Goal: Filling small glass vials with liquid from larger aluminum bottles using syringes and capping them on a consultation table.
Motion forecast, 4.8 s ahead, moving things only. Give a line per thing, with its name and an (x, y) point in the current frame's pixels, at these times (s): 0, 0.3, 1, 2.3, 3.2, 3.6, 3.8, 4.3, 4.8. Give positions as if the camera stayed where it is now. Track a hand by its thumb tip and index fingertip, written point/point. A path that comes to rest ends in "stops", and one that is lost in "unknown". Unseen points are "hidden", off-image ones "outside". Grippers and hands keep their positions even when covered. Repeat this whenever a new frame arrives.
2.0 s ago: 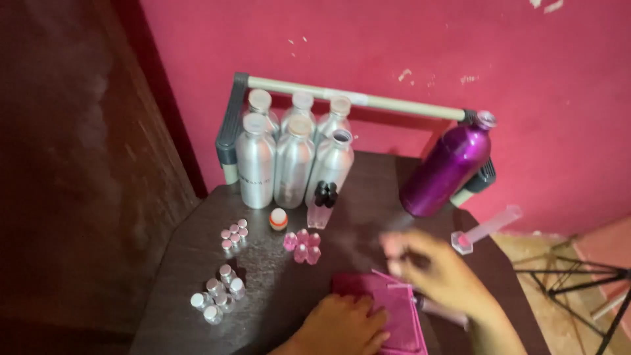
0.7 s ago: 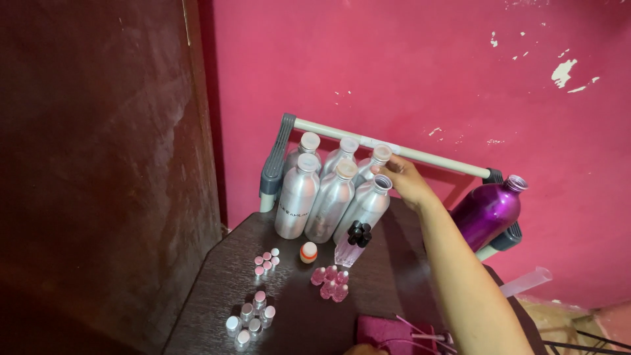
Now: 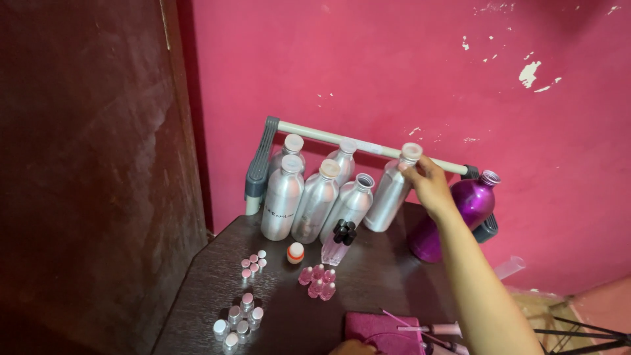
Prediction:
silver aluminum bottle: (391, 192) (406, 208) (387, 332) (381, 346) (384, 335) (390, 296) (395, 277) (384, 268) (401, 279)
whitish plastic bottle cap: (411, 151) (440, 164) (429, 326) hidden (414, 284) stops
right hand: (402, 166)/(403, 158) (428, 179)/(425, 171) (415, 349)/(389, 307) (440, 281)/(430, 277) (425, 295)/(418, 265) (433, 296)/(429, 275) (430, 308)/(422, 281) (475, 276)/(502, 274) (477, 271)/(491, 271)

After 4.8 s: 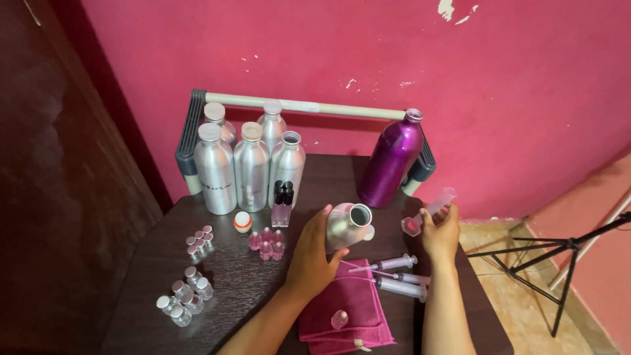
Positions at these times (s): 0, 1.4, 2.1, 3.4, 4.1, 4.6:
silver aluminum bottle: (345, 228) (344, 213) (348, 214) (348, 213) stops
syringe with straight pink tube: (411, 279) (448, 272) (595, 181) (478, 168) stops
right hand: (424, 209)/(437, 207) (466, 283)/(468, 259) outside (509, 169)/(482, 173) (505, 158)/(481, 172) (504, 154)/(478, 173)

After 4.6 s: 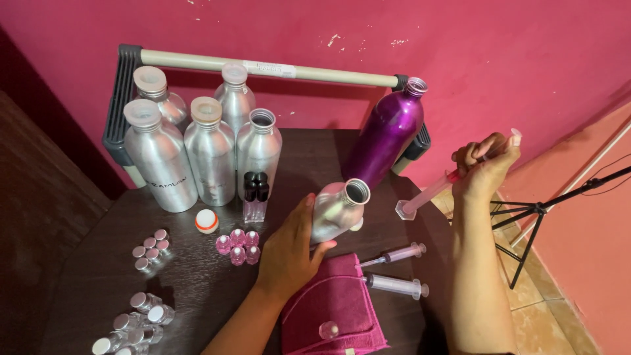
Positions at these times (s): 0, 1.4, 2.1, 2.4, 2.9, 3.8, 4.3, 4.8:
silver aluminum bottle: (337, 211) (334, 214) (335, 214) (330, 209) (330, 208) (325, 214) stops
syringe with straight pink tube: (488, 155) (617, 161) (447, 172) (546, 178) (413, 261) (405, 273) stops
large syringe with curved tube: (395, 285) (395, 285) (395, 285) (395, 285) (395, 285) (398, 286) (398, 288) (435, 311)
left hand: (336, 242)/(311, 200) (334, 246)/(309, 201) (336, 245)/(310, 201) (333, 243)/(306, 198) (338, 244)/(305, 201) (344, 323)/(306, 326) (305, 303)/(287, 295) (309, 295)/(304, 292)
right hand: (515, 136)/(481, 157) outside (469, 140)/(440, 146) (613, 151)/(578, 139) (448, 245)/(442, 243) (414, 268)/(416, 259) (411, 298)/(419, 284) (453, 325)/(461, 310)

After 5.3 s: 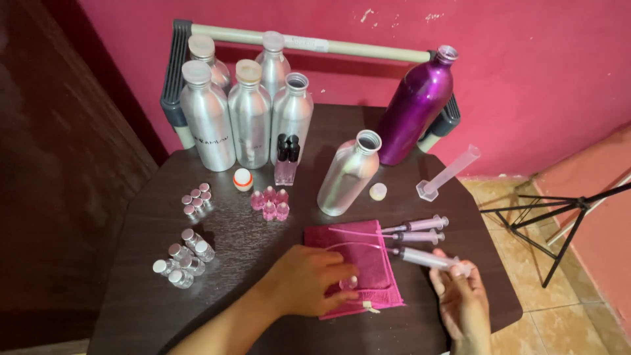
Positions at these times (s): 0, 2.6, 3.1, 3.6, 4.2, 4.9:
large syringe with curved tube: (431, 260) (412, 251) stops
small faceted glass vial: (348, 283) hidden hidden (348, 296) (356, 290) (344, 289)
tiny white vial cap: (353, 279) hidden hidden hidden hidden (275, 248)
left hand: (359, 296)/(353, 276) (360, 278)/(357, 302) (360, 276)/(358, 299) (334, 252)/(356, 260) (296, 248)/(304, 252) (265, 247)/(274, 236)

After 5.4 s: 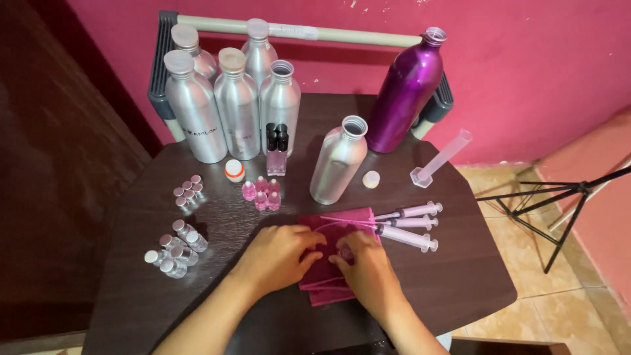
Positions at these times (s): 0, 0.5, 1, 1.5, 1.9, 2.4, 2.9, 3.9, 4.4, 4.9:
syringe with straight pink tube: (411, 223) (411, 223) (412, 221) (464, 218) (558, 223) (484, 230) (439, 236) (401, 229) (394, 226) (389, 235)
left hand: (318, 255)/(321, 244) (321, 248)/(326, 238) (330, 254)/(337, 235) (326, 249)/(332, 227) (328, 253)/(335, 234) (341, 263)/(341, 243) (343, 262)/(343, 247) (342, 254)/(353, 225) (388, 245)/(386, 234) (383, 248)/(376, 248)
right hand: (333, 260)/(340, 252) (397, 246)/(394, 227) (432, 231)/(425, 216) (477, 225)/(478, 214) (605, 218)/(595, 202) (551, 229)/(524, 228) (497, 233)/(466, 234) (448, 221)/(413, 218) (423, 223)/(425, 202) (426, 221)/(423, 208)

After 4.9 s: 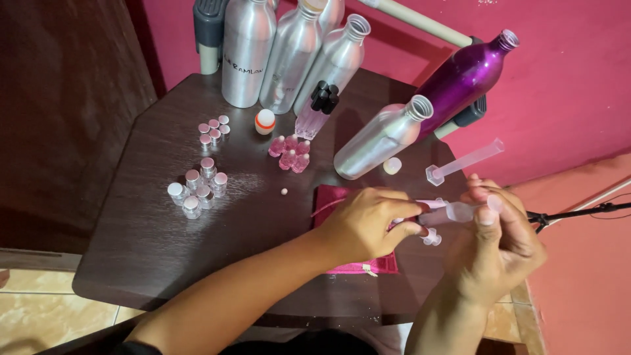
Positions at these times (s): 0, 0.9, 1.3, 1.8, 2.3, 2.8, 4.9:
syringe with straight pink tube: (441, 215) (433, 216) (441, 202) (509, 211) outside (570, 92) (583, 261)
small faceted glass vial: (361, 227) (361, 227) (361, 227) (361, 227) (361, 227) (357, 225) (357, 215)
left hand: (422, 227)/(412, 226) (425, 230)/(421, 212) (437, 220)/(428, 208) (489, 220)/(485, 193) (394, 216)/(395, 191) (361, 239)/(355, 207) (354, 225)/(341, 224)
right hand: (486, 209)/(480, 197) (550, 195)/(537, 180) (616, 213)/(500, 163) outside/(529, 197) outside outside/(625, 68) (619, 278)/(609, 267)

